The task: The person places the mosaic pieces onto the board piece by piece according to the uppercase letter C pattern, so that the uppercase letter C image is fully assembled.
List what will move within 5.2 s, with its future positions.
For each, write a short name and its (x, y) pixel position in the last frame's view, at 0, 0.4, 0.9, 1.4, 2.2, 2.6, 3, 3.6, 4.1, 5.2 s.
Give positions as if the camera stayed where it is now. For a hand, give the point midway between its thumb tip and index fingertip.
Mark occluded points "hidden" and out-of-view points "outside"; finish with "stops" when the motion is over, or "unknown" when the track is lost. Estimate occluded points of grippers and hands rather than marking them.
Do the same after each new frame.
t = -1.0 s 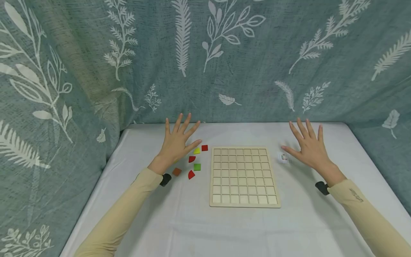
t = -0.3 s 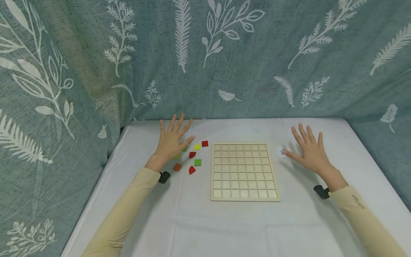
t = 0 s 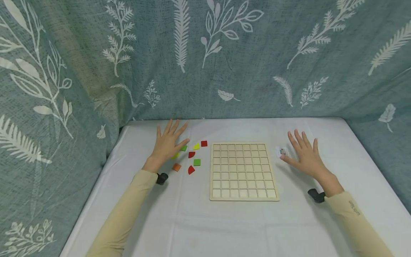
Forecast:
green square tile: (184, 148) (184, 148) (184, 148) (183, 148) (187, 147) (196, 148) (201, 149) (213, 153) (220, 156) (231, 159)
left hand: (181, 133) (178, 140) (177, 145) (176, 147) (180, 148) (188, 149) (194, 150) (205, 154) (212, 157) (223, 160)
right hand: (274, 145) (266, 156) (261, 166) (260, 170) (260, 171) unknown

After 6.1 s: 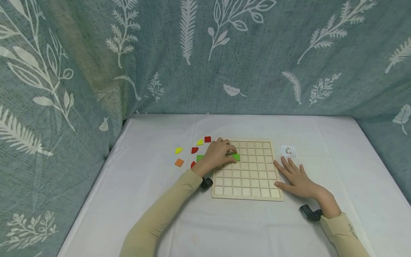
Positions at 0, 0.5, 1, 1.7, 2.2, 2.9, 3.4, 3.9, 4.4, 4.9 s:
yellow quarter-circle tile: (200, 142) (200, 142) (200, 142) (200, 142) (200, 142) (201, 142) (201, 141) (201, 141) (205, 142) (211, 145)
left hand: (228, 157) (228, 157) (226, 156) (216, 151) (202, 145) (194, 141) (194, 142) (194, 141) (199, 142) (204, 145)

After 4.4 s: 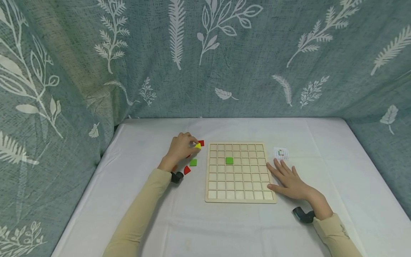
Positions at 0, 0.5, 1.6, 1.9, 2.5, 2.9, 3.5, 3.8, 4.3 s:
yellow quarter-circle tile: (198, 146) (204, 148) (218, 151) (222, 152) (228, 153) stops
left hand: (192, 146) (197, 148) (211, 152) (215, 152) (221, 153) (222, 154) (221, 153) (216, 151) (205, 149)

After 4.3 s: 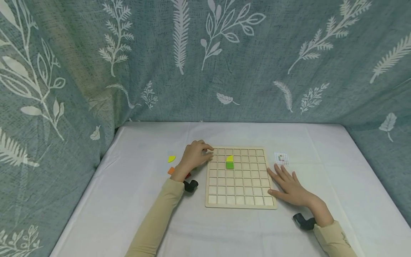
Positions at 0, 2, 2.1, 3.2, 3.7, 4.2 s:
red square tile: hidden (204, 149) (206, 149) (225, 156) (232, 157) (236, 158)
left hand: (206, 152) (195, 148) (197, 149) (216, 155) (223, 156) (226, 157)

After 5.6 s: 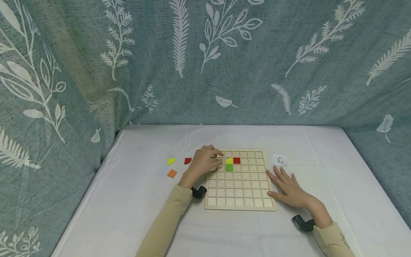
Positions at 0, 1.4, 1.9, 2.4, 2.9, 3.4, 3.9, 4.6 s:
yellow quarter-circle tile: (171, 161) (171, 161) (171, 161) (172, 161) (172, 161) (181, 159) (193, 160) (211, 162)
left hand: (215, 158) (178, 160) (167, 160) (164, 161) (165, 161) (173, 160) (185, 160) (202, 163)

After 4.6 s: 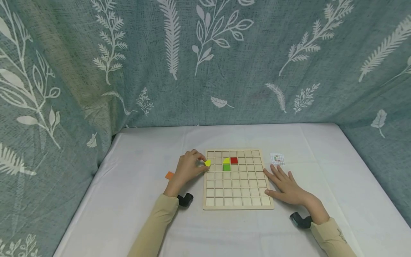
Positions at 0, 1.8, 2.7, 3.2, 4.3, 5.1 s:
yellow quarter-circle tile: (207, 163) (236, 160) (239, 160) stops
left hand: (200, 164) (227, 162) (230, 159) (231, 160) (230, 160) (214, 158)

